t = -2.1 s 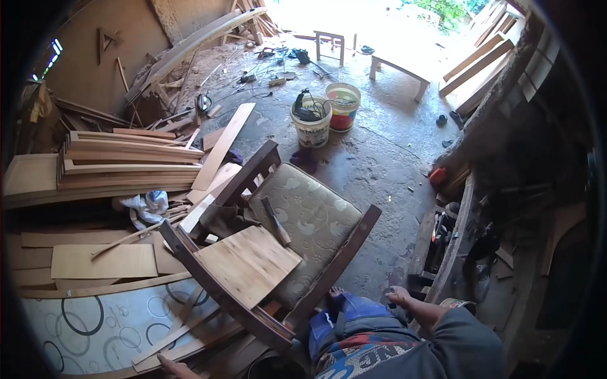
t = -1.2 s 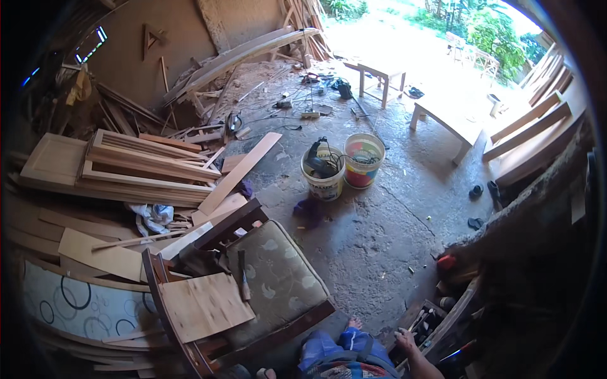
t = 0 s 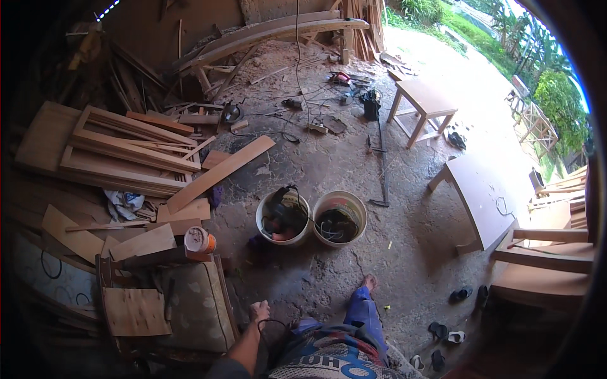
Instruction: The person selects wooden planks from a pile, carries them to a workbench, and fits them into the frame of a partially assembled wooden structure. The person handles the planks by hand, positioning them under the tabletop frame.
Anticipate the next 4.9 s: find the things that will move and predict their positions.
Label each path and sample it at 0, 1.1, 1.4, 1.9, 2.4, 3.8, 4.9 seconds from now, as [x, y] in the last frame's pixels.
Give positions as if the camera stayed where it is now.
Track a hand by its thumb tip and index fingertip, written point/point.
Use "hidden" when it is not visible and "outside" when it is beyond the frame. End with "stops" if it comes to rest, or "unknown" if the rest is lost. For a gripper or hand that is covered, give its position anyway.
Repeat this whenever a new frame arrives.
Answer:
long pale plank: hidden [143, 131] [143, 131] [143, 131] [143, 131] [143, 131] [126, 137]
short thin wooden strip: [198, 148] [198, 148] [198, 148] [198, 148] [198, 148] [176, 154] [171, 152]
left hand: [264, 301]/[266, 307] [323, 196]/[322, 201] [311, 158]/[314, 165] [271, 192]/[278, 190] [213, 151]/[216, 155] [212, 134]/[211, 140] [188, 142]/[188, 150]
right hand: [382, 340]/[382, 339] [356, 143]/[350, 142] [298, 88]/[290, 77] [302, 79]/[308, 77] [263, 112]/[264, 113] [204, 127]/[203, 127] [152, 143]/[150, 144]

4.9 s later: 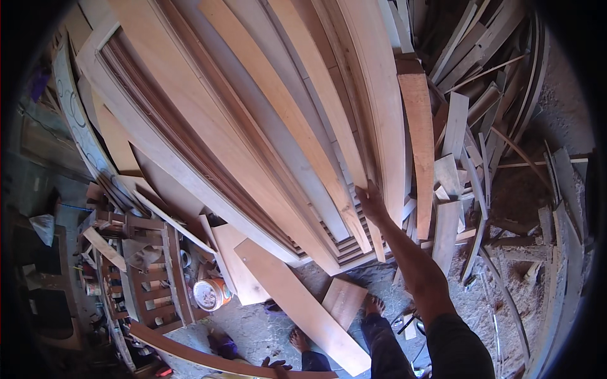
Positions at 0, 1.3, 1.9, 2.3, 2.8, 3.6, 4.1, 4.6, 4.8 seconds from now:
knotty orange-brown plank: [289, 118] [226, 171] [272, 249] [250, 292] [250, 307] [320, 352] outside outside outside
long pale plank: [334, 114] hidden hidden outside outside hidden outside hidden hidden
short thin wooden strip: [226, 364] outside outside hidden hidden hidden hidden hidden hidden
left hand: [279, 365]/[270, 359] outside/[322, 357] outside outside outside/[263, 368] outside outside outside outside
right hand: [356, 189]/[358, 180] outside unknown

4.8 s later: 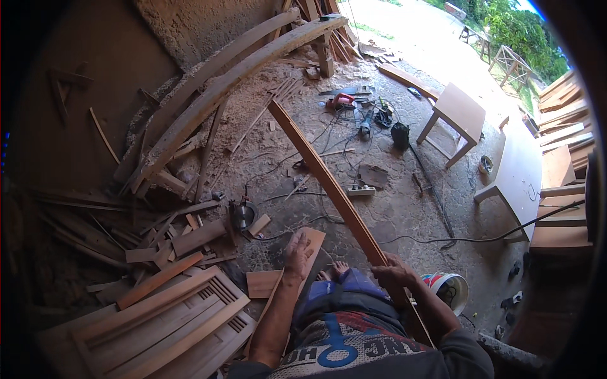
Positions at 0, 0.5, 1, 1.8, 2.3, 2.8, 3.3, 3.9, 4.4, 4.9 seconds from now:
knotty orange-brown plank: [340, 201] [377, 217] [388, 195] [392, 147] [389, 114] [421, 92] [469, 111] [477, 114] [474, 110] [467, 117]
long pale plank: [351, 216] [385, 231] [394, 212] [395, 161] [394, 129] [428, 105] [470, 125] [478, 125] [474, 122] [466, 126]
left hand: [302, 233]/[303, 230] [278, 281]/[281, 283] [305, 240]/[308, 242] [389, 176]/[396, 179] [394, 121]/[396, 123] [419, 80]/[423, 84] [475, 124]/[472, 125] [479, 130]/[477, 135] [466, 121]/[459, 127] [387, 125]/[384, 129]
right hand: [374, 270]/[372, 262] [387, 270]/[390, 259] [391, 250]/[408, 230] [391, 211]/[405, 195] [398, 201]/[416, 174] [442, 155]/[439, 156] [476, 176]/[481, 177] [481, 157]/[481, 160] [466, 144]/[473, 148] [456, 136]/[462, 143]

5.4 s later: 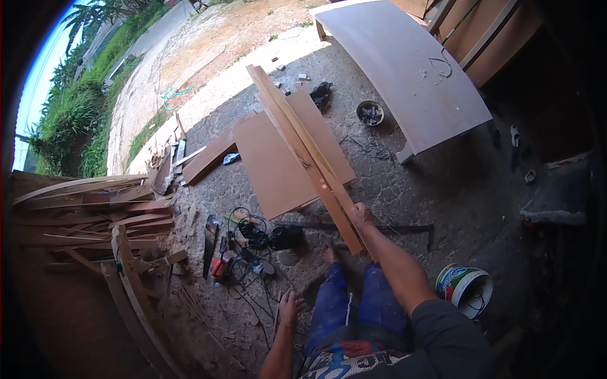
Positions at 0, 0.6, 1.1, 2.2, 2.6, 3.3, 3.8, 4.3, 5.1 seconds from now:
long pale plank: [327, 172] [405, 207] [408, 250] [374, 274] [355, 244] [345, 213] [344, 212] [345, 211] [341, 207]
left hand: [292, 293]/[291, 290] [328, 288]/[327, 286] [337, 283]/[335, 281] [338, 313]/[330, 306] [348, 310]/[342, 297] [347, 302]/[342, 296] stops
right hand: [353, 208]/[352, 209] [424, 283]/[422, 285] [423, 307]/[425, 307] [410, 328]/[412, 330] [381, 280]/[384, 284] [369, 257]/[370, 259] [373, 257]/[372, 259] [370, 255]/[375, 252] [370, 254]/[379, 248]

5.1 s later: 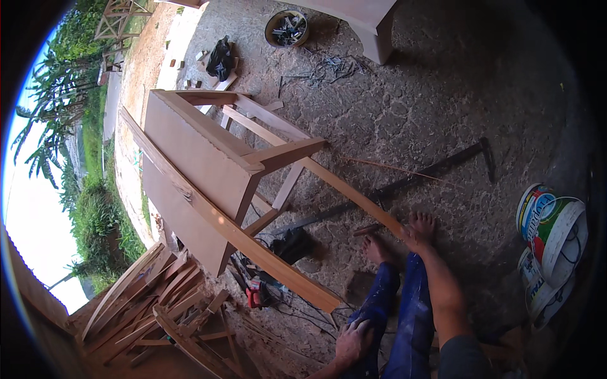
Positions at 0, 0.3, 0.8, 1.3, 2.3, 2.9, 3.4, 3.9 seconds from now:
long pale plank: [330, 178] [333, 180] [332, 178] [335, 179] [324, 168] [321, 170] stops
right hand: [404, 226]/[416, 211] [403, 228]/[414, 211] [404, 226]/[414, 211] [399, 225]/[411, 213] [331, 181]/[321, 160] [327, 180]/[319, 159] [325, 180]/[317, 158] [324, 179]/[314, 157]

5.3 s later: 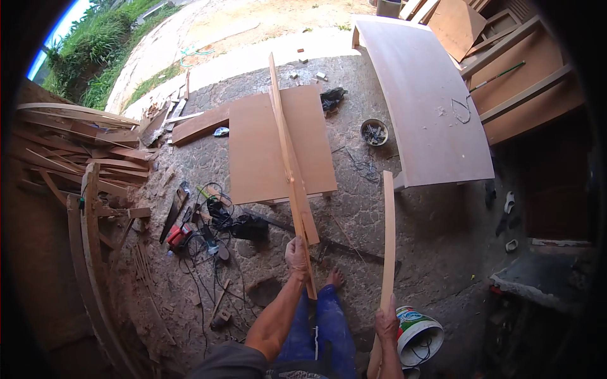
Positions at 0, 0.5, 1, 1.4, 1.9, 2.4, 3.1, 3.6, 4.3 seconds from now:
knotty orange-brown plank: [291, 178] [247, 179] [251, 173] [259, 183] [254, 179] [258, 179] [259, 181] [250, 173] [268, 180]
long pale plank: [388, 275] [327, 204] [301, 189] [304, 189] [304, 187] [303, 184] [303, 183] [303, 183] [299, 179]
left hand: [300, 239]/[299, 239] [268, 244]/[265, 244] [273, 248]/[265, 247] [276, 249]/[272, 247] [291, 260]/[287, 245] [281, 260]/[277, 247] [278, 251]/[273, 240] [275, 182]/[267, 168] [273, 211]/[275, 215]
right hand: [379, 311]/[394, 294] [327, 231]/[339, 209] [297, 193]/[306, 173] [301, 191]/[308, 172] [301, 192]/[309, 174] [302, 192]/[309, 173] [299, 193]/[307, 175] [299, 194]/[307, 175] [295, 185]/[304, 167]

